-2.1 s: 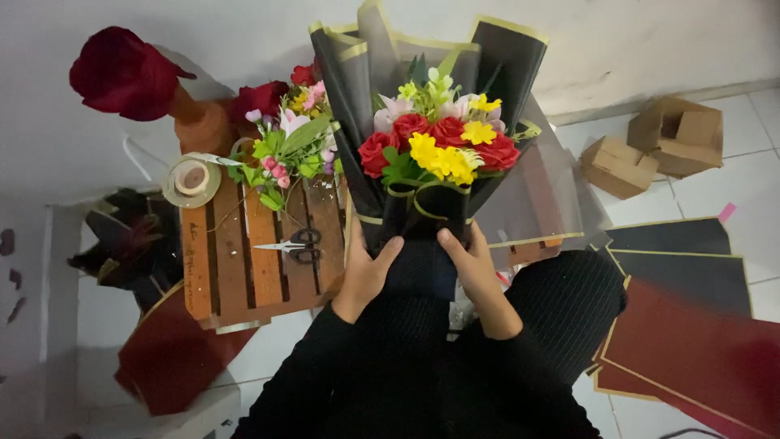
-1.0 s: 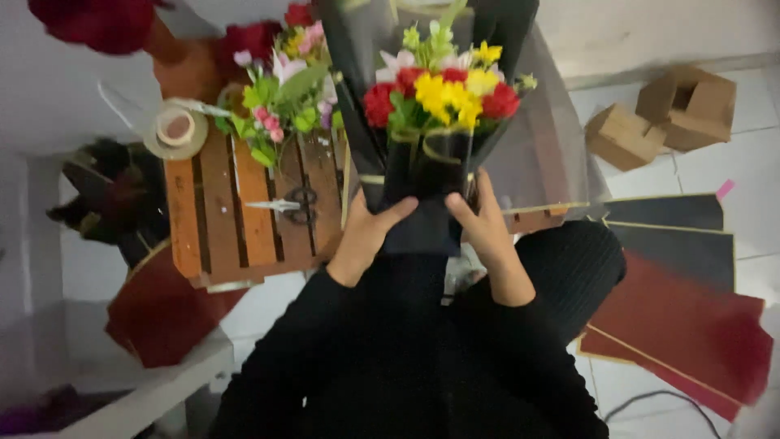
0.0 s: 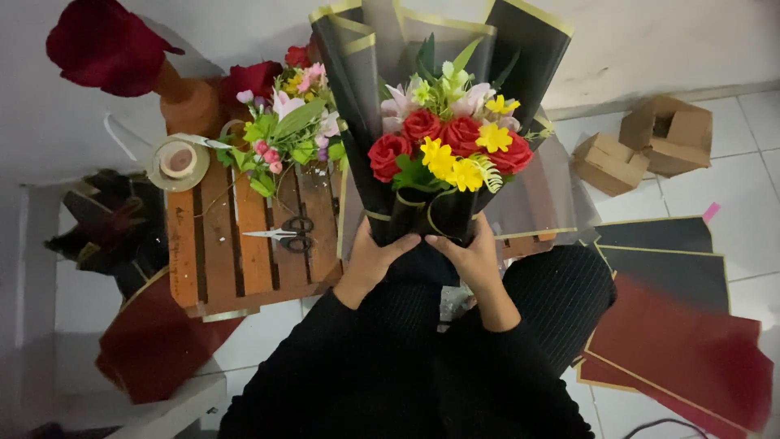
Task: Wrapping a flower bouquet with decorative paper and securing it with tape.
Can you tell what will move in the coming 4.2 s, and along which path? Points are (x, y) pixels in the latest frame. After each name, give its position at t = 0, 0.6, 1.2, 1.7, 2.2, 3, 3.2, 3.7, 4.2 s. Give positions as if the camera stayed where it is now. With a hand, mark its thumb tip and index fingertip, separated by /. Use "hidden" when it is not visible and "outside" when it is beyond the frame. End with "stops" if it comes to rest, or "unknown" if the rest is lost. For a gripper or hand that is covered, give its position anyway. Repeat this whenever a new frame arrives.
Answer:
black gold-edged paper sheet: (427, 229) (426, 201) (432, 199) (429, 211) (249, 349) (241, 342) (242, 341) (267, 340) (245, 330)
black-handled scissors: (283, 234) (283, 234) (283, 234) (283, 234) (283, 234) (272, 236) (252, 252) (248, 273) (265, 290)
left hand: (417, 240)/(395, 197) (419, 214)/(390, 188) (410, 210)/(393, 196) (404, 228)/(385, 206) (257, 354)/(246, 360) (232, 342)/(228, 335) (232, 338)/(226, 335) (258, 345)/(253, 333) (236, 332)/(232, 325)
right hand: (428, 234)/(461, 188) (418, 211)/(442, 200) (437, 210)/(478, 190) (434, 233)/(452, 222) (273, 346)/(270, 315) (294, 245)/(293, 232) (267, 261)/(266, 242) (266, 283)/(260, 260) (282, 299)/(270, 274)

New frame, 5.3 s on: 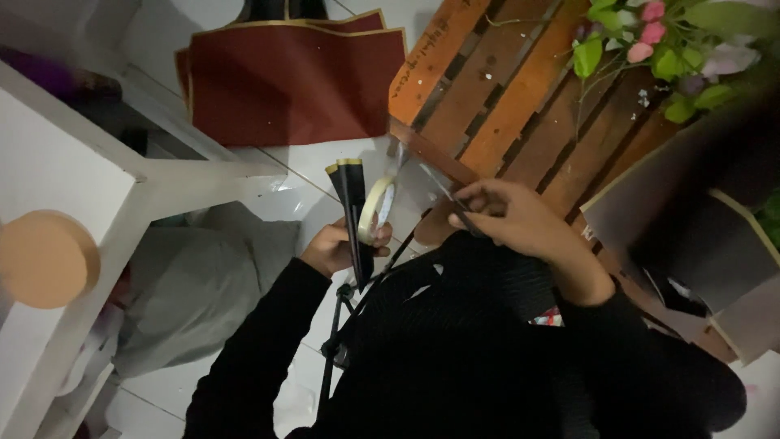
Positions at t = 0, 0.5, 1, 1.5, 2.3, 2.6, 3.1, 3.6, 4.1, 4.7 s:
black gold-edged paper sheet: (352, 213) (347, 212) (340, 220) (340, 222) (369, 212) (374, 211) (373, 209) (368, 205) (581, 234) outside
black-handled scissors: (453, 201) (426, 185) (434, 192) (531, 133) stops
thin roll of clear tape: (377, 210) (371, 207) (366, 219) (366, 225) (396, 215) (397, 211) (397, 209) (402, 191) (419, 169) (419, 169)
left hand: (367, 239)/(375, 229) (354, 241)/(362, 228) (350, 245)/(358, 234) (357, 254)/(352, 248) (372, 238)/(382, 229) (379, 226)/(386, 221) (380, 229)/(382, 214) (377, 217)/(393, 203) (596, 259)/(571, 221) outside
right hand: (457, 215)/(455, 196) (430, 201)/(435, 186) (441, 212)/(438, 182) (541, 149)/(547, 147) (433, 157)/(438, 158) (432, 144)/(440, 146) (404, 127)/(426, 137) (423, 166)/(423, 176) (676, 347)/outside outside

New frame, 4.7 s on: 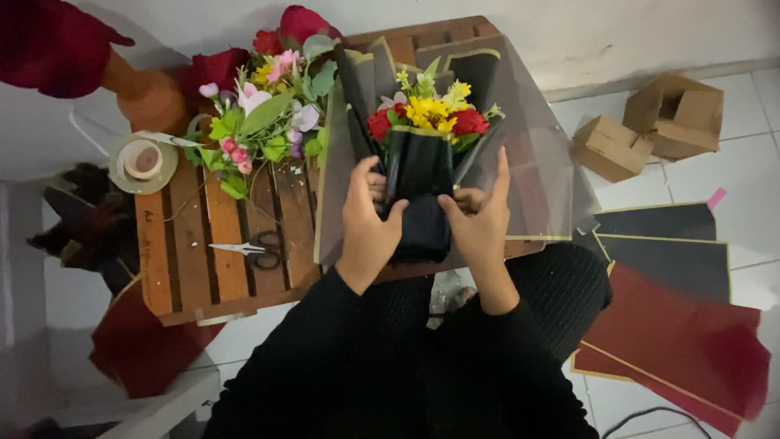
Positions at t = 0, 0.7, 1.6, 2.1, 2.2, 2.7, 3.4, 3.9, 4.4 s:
left hand: (402, 201)/(375, 159) (397, 201)/(388, 173) (428, 232)/(431, 188) (431, 231)/(433, 187) (431, 233)/(433, 187) (429, 232)/(432, 188) (429, 232)/(432, 189) (428, 235)/(432, 190) (422, 236)/(420, 194)
right hand: (441, 197)/(505, 151) (451, 173)/(508, 149) (454, 172)/(518, 152) (460, 204)/(463, 214) (451, 198)/(458, 206) (458, 199)/(470, 211) (460, 200)/(467, 216) (427, 241)/(443, 206) (412, 233)/(409, 207)

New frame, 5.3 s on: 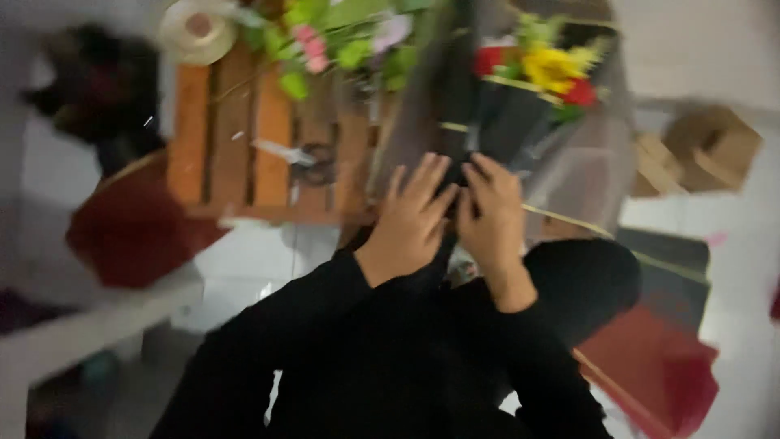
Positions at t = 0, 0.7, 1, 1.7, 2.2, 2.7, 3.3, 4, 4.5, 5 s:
black gold-edged paper sheet: (500, 140) (502, 192) stops
black-handled scissors: (300, 157) (300, 157) (293, 150) (296, 155) (269, 239) (254, 244) (302, 147) (307, 173) (316, 175) (322, 183)
thin roll of clear tape: (244, 224) (244, 224) (239, 220) (243, 245) (242, 279) (228, 280) (179, 284) (174, 228) (224, 269) (226, 281)
left hand: (447, 214)/(458, 185) (253, 257)/(254, 249) (255, 234)/(216, 234) (239, 241)/(227, 226) (228, 250)/(238, 240) (214, 249)/(225, 247) (177, 269)/(182, 249) (196, 216)/(205, 201) (212, 246)/(234, 241) (205, 250)/(240, 242)
right hand: (466, 189)/(467, 166) (362, 198)/(349, 182) (293, 179)/(292, 170) (306, 184)/(287, 150) (253, 257)/(258, 229) (242, 269)/(255, 245) (304, 169)/(296, 154) (304, 194)/(300, 181) (322, 196)/(316, 184) (235, 258)/(239, 239)

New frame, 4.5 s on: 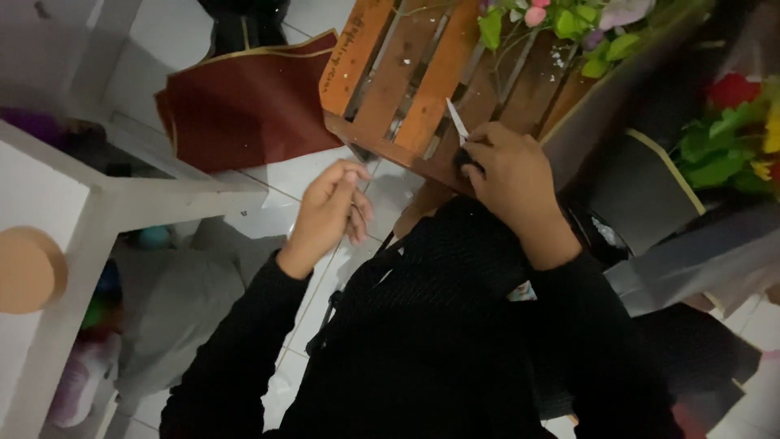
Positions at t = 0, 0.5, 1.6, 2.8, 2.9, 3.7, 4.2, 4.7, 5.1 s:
black gold-edged paper sheet: (695, 259) (695, 259) (695, 259) (663, 241) (654, 238) (667, 230) (660, 232) (711, 247) (658, 235)
thin roll of clear tape: (351, 201) (357, 215) (373, 184) (410, 209) stops
left hand: (350, 173)/(369, 176) (349, 176)/(380, 181) (387, 172)/(364, 168) (651, 202)/(659, 173) (641, 195)/(657, 179) (658, 234)/(679, 201) (656, 216)/(659, 212) (703, 231)/(700, 193) (654, 168)/(647, 180)
right hand: (466, 164)/(467, 149) (372, 196)/(377, 177) (606, 239)/(620, 228) (686, 303)/(729, 295) (679, 310)/(721, 307) (671, 266)/(716, 250) (666, 253)/(698, 257) (768, 282)/(765, 255) (749, 278)/(775, 261)

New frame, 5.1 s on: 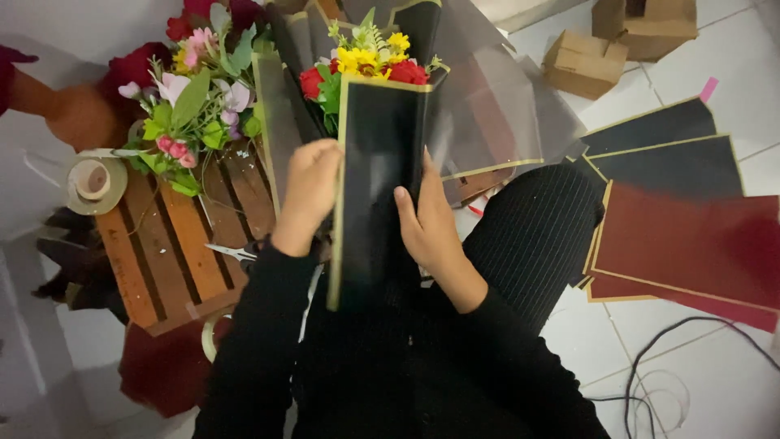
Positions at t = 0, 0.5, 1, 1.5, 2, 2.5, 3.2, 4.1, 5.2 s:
black gold-edged paper sheet: (378, 189) (377, 186) (386, 178) (379, 198) (359, 188) (391, 191) (359, 195) (370, 193) (384, 178)
left hand: (337, 154)/(352, 159) (340, 128)/(341, 112) (341, 124)/(361, 124) (373, 155)/(380, 157) (334, 165)/(314, 141) (371, 194)/(370, 197) (351, 178)/(339, 155) (351, 191)/(345, 168) (409, 198)/(348, 159)
right hand: (399, 183)/(424, 145) (403, 178)/(421, 142) (388, 182)/(418, 147) (378, 177)/(406, 138) (363, 201)/(399, 146) (406, 201)/(425, 171) (400, 177)/(388, 160) (406, 208)/(410, 202) (431, 231)/(436, 237)

